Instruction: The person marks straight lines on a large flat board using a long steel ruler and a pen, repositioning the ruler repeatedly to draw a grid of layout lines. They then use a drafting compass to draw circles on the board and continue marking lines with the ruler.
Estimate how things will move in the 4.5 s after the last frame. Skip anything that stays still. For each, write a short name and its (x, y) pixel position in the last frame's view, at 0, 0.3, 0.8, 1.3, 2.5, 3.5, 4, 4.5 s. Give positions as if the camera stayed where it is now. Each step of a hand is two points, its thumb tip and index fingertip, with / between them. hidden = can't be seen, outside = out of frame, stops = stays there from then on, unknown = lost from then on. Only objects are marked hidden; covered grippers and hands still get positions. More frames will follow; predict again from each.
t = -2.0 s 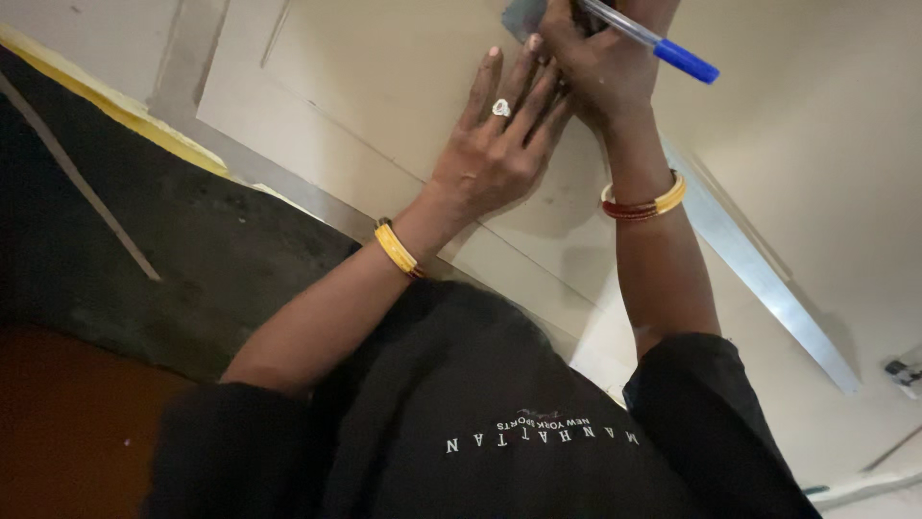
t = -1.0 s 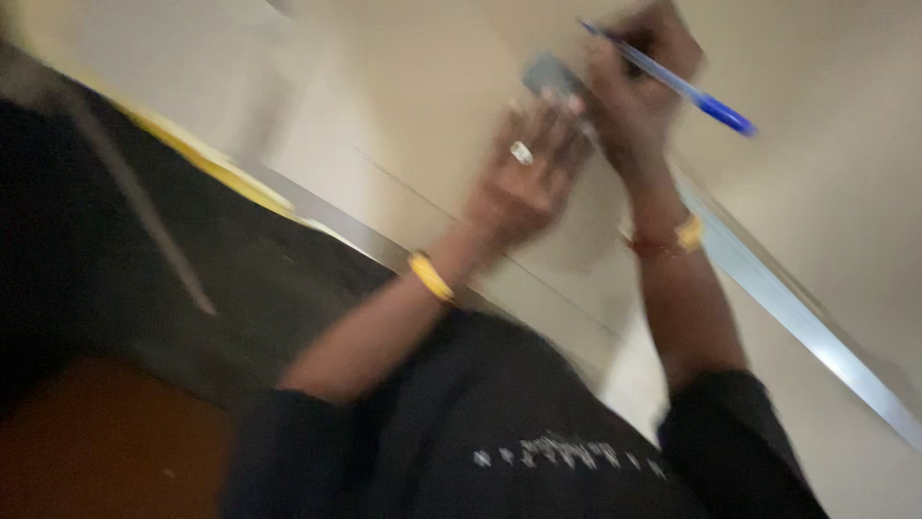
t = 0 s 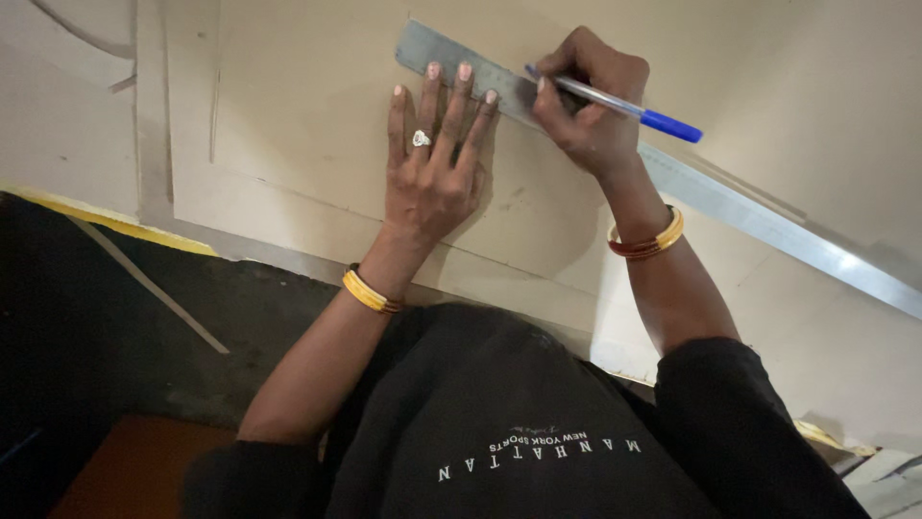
long steel ruler: (680, 179) (680, 179) (680, 179) (680, 179) (680, 179) (680, 179) (680, 179) (706, 211)
blue-capped ballpoint pen: (614, 104) (623, 118) (630, 125) (628, 129) (611, 124) (610, 120) (611, 119) (712, 180)
left hand: (471, 144)/(490, 91) (466, 147)/(491, 93) (457, 155)/(485, 97) (459, 152)/(487, 94) (460, 153)/(487, 100) (465, 157)/(493, 103) (468, 158)/(494, 101) (498, 152)/(514, 101)
right hand: (542, 79)/(552, 75) (559, 85)/(560, 77) (562, 96)/(571, 94) (564, 95)/(575, 91) (551, 81)/(549, 81) (542, 88)/(544, 84) (540, 83)/(547, 83) (704, 134)/(703, 126)

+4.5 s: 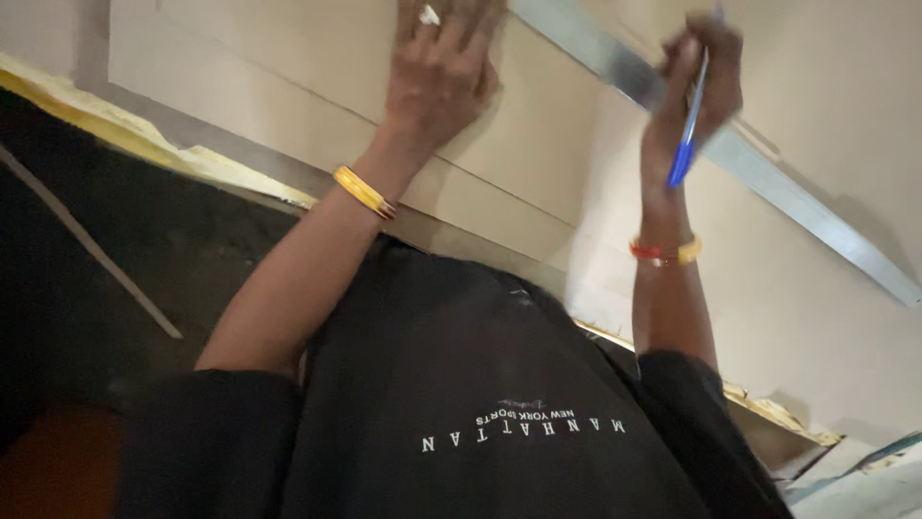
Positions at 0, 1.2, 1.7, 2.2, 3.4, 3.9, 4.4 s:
long steel ruler: (691, 121) (760, 184) (800, 201) (760, 175) stops
blue-capped ballpoint pen: (697, 98) (752, 216) (830, 234) (750, 145) (771, 144) (713, 97) (728, 103)
left hand: (479, 64)/(499, 1) (542, 108)/(587, 56) (537, 120)/(580, 67) (530, 130)/(557, 106) (546, 137)/(553, 133) unknown
right hand: (691, 43)/(688, 41) (735, 200)/(759, 178) (837, 204)/(847, 176) (687, 113)/(699, 127) (712, 114)/(745, 118) (638, 95)/(654, 101) (639, 98)/(657, 101)

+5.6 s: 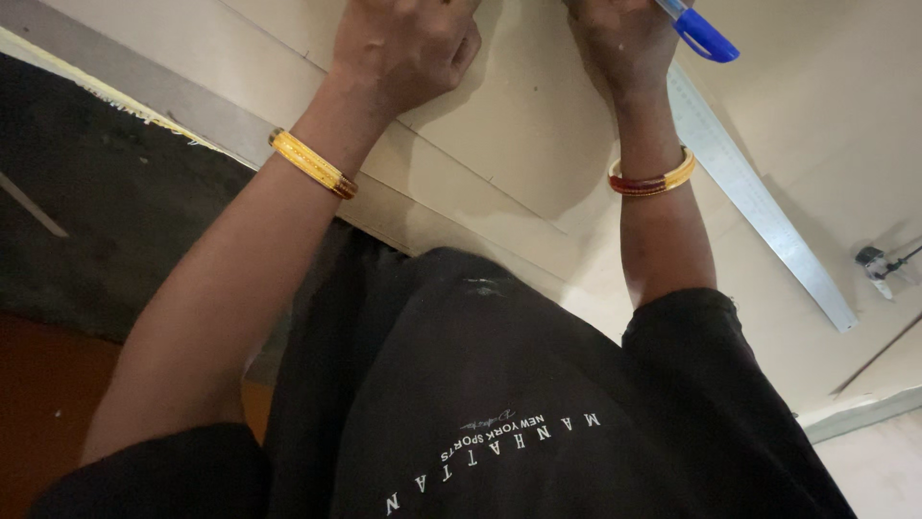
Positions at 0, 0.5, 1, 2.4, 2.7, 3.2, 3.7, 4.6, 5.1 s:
long steel ruler: (677, 101) (677, 101) (689, 112) (713, 161) (671, 185) (671, 231) (654, 204) (641, 193) (640, 185)
blue-capped ballpoint pen: (674, 10) (677, 7) (695, 19) (700, 191) (658, 202) (645, 226) (646, 224) (645, 235) (652, 225)
rectangular cardboard strip: (421, 50) (421, 50) (421, 50) outside outside outside stops
left hand: (451, 15)/(463, 5) (457, 15)/(467, 1) (454, 4)/outside (171, 78)/(155, 70) (393, 65)/(385, 86) (409, 41)/outside (399, 57)/outside (393, 44)/outside (396, 38)/outside
right hand: outside outside outside (679, 163)/(725, 164) (646, 173)/(672, 170) (620, 194)/(659, 187) stops

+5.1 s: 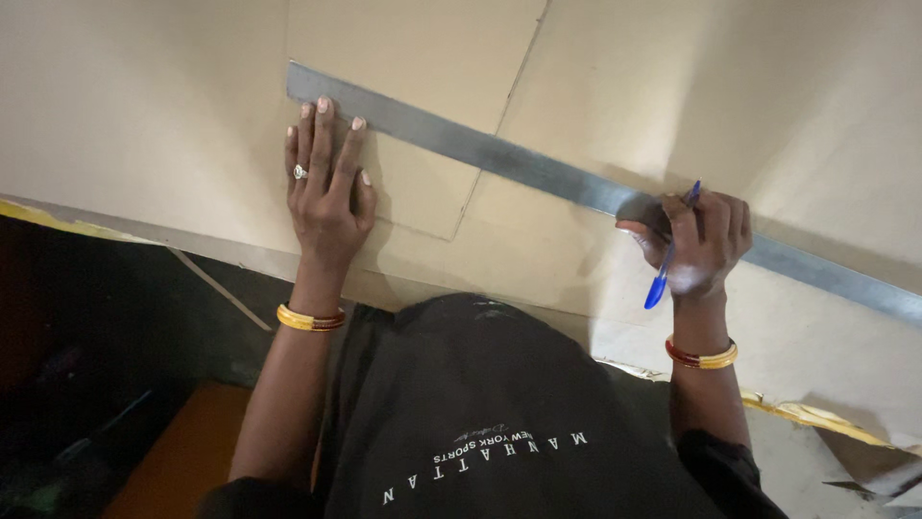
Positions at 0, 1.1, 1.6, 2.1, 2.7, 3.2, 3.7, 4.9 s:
long steel ruler: (634, 209) (624, 194) (630, 192) (636, 187) (640, 184) (637, 188) (640, 195) (594, 164)
blue-capped ballpoint pen: (673, 245) (677, 238) (680, 236) (679, 231) (679, 227) (678, 232) (685, 229) (396, 50)
left hand: (354, 167)/(361, 121) (361, 157)/(370, 110) (362, 156)/(371, 106) (363, 152)/(370, 101) (363, 150)/(372, 100) (360, 152)/(370, 105) (360, 156)/(367, 103) (381, 160)/(380, 107)
right hand: (615, 223)/(669, 204) (625, 214)/(674, 195) (624, 211)/(675, 193) (626, 204)/(676, 185) (630, 200)/(678, 180) (626, 208)/(677, 187) (625, 207)/(680, 187) (344, 50)/(340, 48)

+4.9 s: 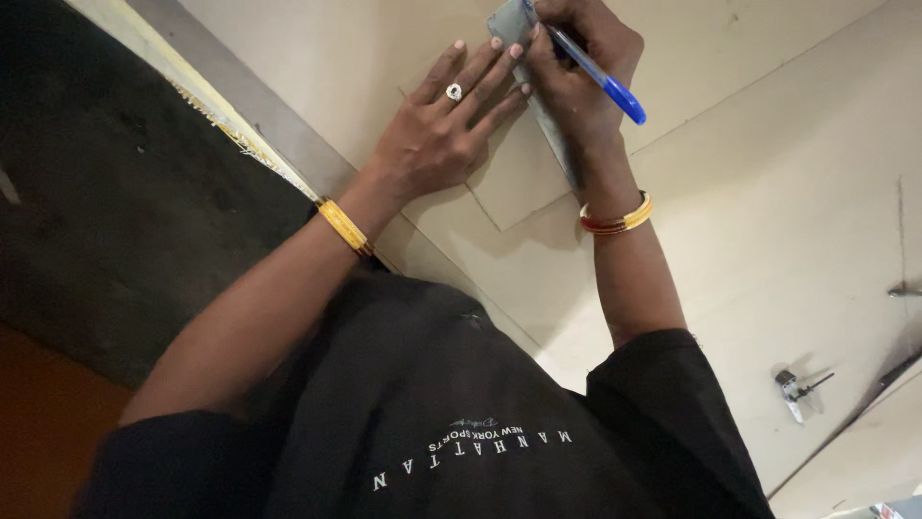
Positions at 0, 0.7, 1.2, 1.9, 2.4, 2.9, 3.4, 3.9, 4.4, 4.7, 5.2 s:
long steel ruler: (594, 209) (594, 209) (594, 209) (594, 209) (594, 209) (594, 209) (654, 254) (741, 250) (728, 217) (705, 218) (676, 216)
blue-capped ballpoint pen: (585, 62) (648, 186) (654, 191) (604, 161) (609, 169) (611, 165) (607, 243) (671, 249) (684, 250) (682, 250) (693, 252)
left hand: (476, 127)/(517, 87) (474, 124)/(517, 86) (473, 124)/(514, 85) (468, 127)/(518, 92) (466, 130)/(514, 95) (471, 129)/(519, 95) (474, 119)/(518, 84) (541, 31)/outside (539, 19)/outside (534, 25)/outside (538, 15)/outside
right hand: (541, 26)/(542, 22) (600, 159)/(604, 154) (601, 160)/(609, 157) (579, 107)/(587, 104) (573, 114)/(577, 114) (573, 115)/(576, 114) (586, 208)/(618, 191) (662, 208)/(692, 199) (673, 209)/(700, 199) (673, 207)/(700, 199) (675, 208)/(708, 196)

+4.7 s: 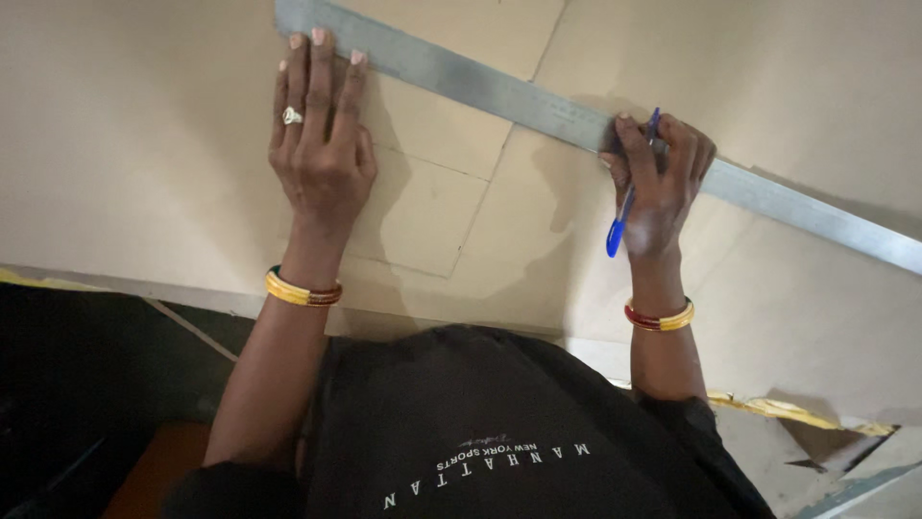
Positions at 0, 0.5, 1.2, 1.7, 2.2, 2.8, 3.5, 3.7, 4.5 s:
long steel ruler: (627, 144) (623, 143) (653, 133) (653, 133) (689, 79) (693, 69) (708, 55) (705, 54) (703, 38)
blue-capped ballpoint pen: (632, 183) (634, 186) outside (665, 104) (703, 131) (721, 121) (756, 100) (758, 97) (811, 79)
left hand: (339, 116)/(358, 54) (335, 109)/(353, 56) (354, 103)/(361, 50) (345, 92)/(354, 44) (365, 15)/outside outside outside outside outside
right hand: (596, 147)/(620, 122) (584, 158)/(620, 118) (368, 1)/outside (582, 90)/(595, 82) (674, 107)/(696, 70) (700, 102)/(719, 57) (735, 75)/(762, 21) (736, 73)/(762, 25) (774, 24)/outside

